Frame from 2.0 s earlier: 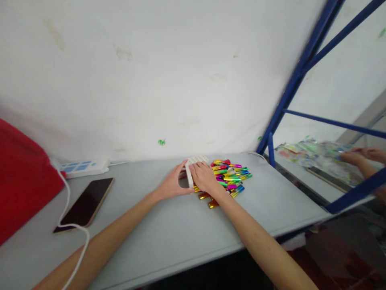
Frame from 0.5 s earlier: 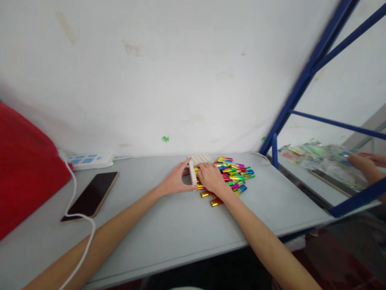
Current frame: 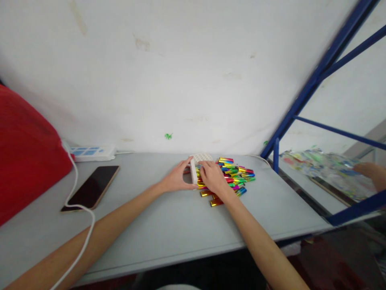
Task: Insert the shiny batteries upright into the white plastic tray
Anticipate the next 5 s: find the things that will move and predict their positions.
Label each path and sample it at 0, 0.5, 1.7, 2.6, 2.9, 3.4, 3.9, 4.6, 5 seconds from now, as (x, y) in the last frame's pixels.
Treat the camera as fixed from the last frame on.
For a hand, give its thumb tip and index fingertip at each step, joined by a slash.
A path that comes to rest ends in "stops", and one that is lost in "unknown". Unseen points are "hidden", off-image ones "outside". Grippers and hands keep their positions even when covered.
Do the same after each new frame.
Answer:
white plastic tray: (194, 172) (194, 171) (195, 171) (194, 174) (193, 175) (169, 159) (167, 158) (168, 157) (169, 156)
left hand: (197, 187)/(195, 156) (197, 187)/(194, 156) (198, 187)/(195, 156) (196, 187)/(198, 163) (194, 186)/(198, 165) (175, 167)/(167, 156) (169, 166)/(170, 161) (177, 164)/(172, 154) (177, 165)/(174, 151)
right hand: (202, 168)/(198, 164) (201, 170)/(200, 171) (204, 168)/(198, 166) (196, 175)/(193, 172) (195, 175)/(193, 172) (197, 174)/(193, 171) (197, 174)/(195, 172) (196, 174)/(195, 170) (203, 164)/(201, 163)

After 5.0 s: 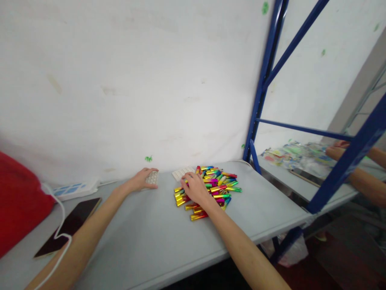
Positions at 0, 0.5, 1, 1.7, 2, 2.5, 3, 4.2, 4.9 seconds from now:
white plastic tray: (183, 172) (182, 173) (151, 207) (170, 198) (169, 199) (167, 200) (167, 203) stops
shiny green and gold battery: hidden hidden hidden hidden hidden hidden (204, 173) (181, 185) (179, 186)
left hand: (160, 186)/(158, 172) (181, 177)/(178, 175) (144, 216)/(142, 201) (168, 208)/(168, 192) (163, 211)/(162, 192) (161, 212)/(159, 199) (160, 215)/(160, 200) stops
right hand: (182, 180)/(182, 180) (214, 162)/(209, 171) (212, 166)/(205, 176) (208, 167)/(204, 173) (204, 187)/(206, 185) (205, 188)/(204, 189) (196, 170)/(199, 173) (177, 176)/(181, 188) (176, 171)/(176, 189)

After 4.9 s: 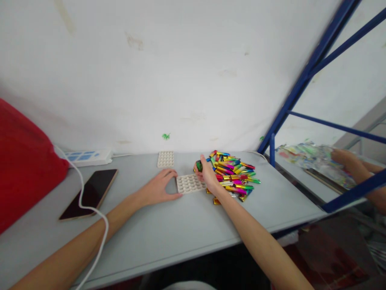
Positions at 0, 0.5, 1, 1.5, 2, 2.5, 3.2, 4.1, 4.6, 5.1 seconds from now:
shiny green and gold battery: (200, 168) (184, 175) (181, 173) stops
shiny blue and gold battery: hidden hidden hidden hidden hidden hidden (207, 164) (201, 160) (199, 167) (190, 168)
right hand: (199, 153)/(197, 171) (182, 168)/(181, 171) (183, 167)/(182, 169) (180, 171)/(178, 173) (177, 171)/(177, 170) (207, 164)/(205, 160) (205, 164)/(205, 164) (195, 156)/(196, 164) (193, 166)/(198, 174) (185, 166)/(187, 173)

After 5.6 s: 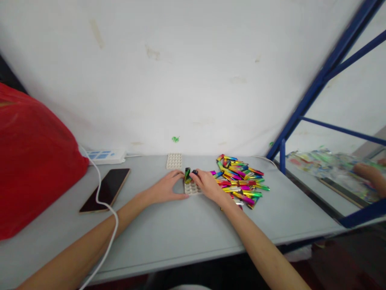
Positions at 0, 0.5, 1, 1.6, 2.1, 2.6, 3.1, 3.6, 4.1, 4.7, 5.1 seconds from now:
shiny blue and gold battery: hidden hidden hidden (222, 160) (235, 148) (210, 162) (206, 170) (201, 175) (195, 179) (189, 181) (188, 179)
right hand: (189, 173)/(192, 180) (185, 178)/(189, 176) (221, 152)/(221, 152) (223, 162)/(218, 159) (228, 148)/(228, 147) (208, 162)/(210, 159) (207, 158)/(205, 175) unknown

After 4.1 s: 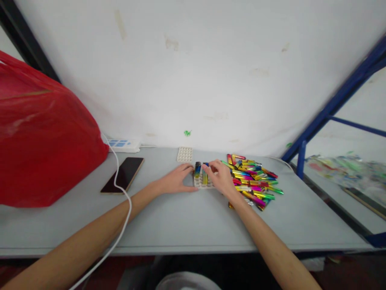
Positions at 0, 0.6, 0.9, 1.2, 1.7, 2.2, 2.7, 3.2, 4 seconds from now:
shiny red and gold battery: hidden hidden hidden (238, 156) (238, 148) (215, 161) (215, 166) (214, 170) (200, 177)
right hand: (201, 165)/(205, 171) (195, 174)/(199, 176) (229, 157)/(226, 159) (240, 157)/(236, 157) (238, 149)/(237, 149) (219, 152)/(216, 154) unknown

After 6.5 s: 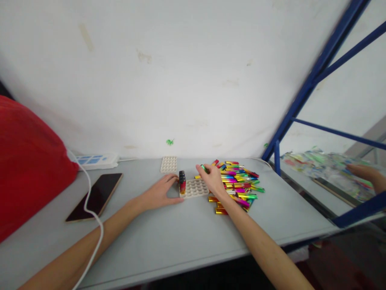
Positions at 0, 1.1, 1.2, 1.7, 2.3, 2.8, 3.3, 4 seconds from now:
shiny green and gold battery: (204, 169) (192, 189) (187, 192) (184, 191) (179, 192) stops
shiny red and gold battery: (215, 164) (215, 164) (215, 164) (215, 164) (217, 161) (205, 155) (200, 172) (195, 172)
right hand: (197, 166)/(204, 177) (184, 183)/(194, 190) (182, 187)/(192, 193) (179, 194)/(189, 195) (213, 160)/(216, 158) (201, 156)/(201, 158) (191, 168)/(199, 178) (190, 170)/(193, 178)

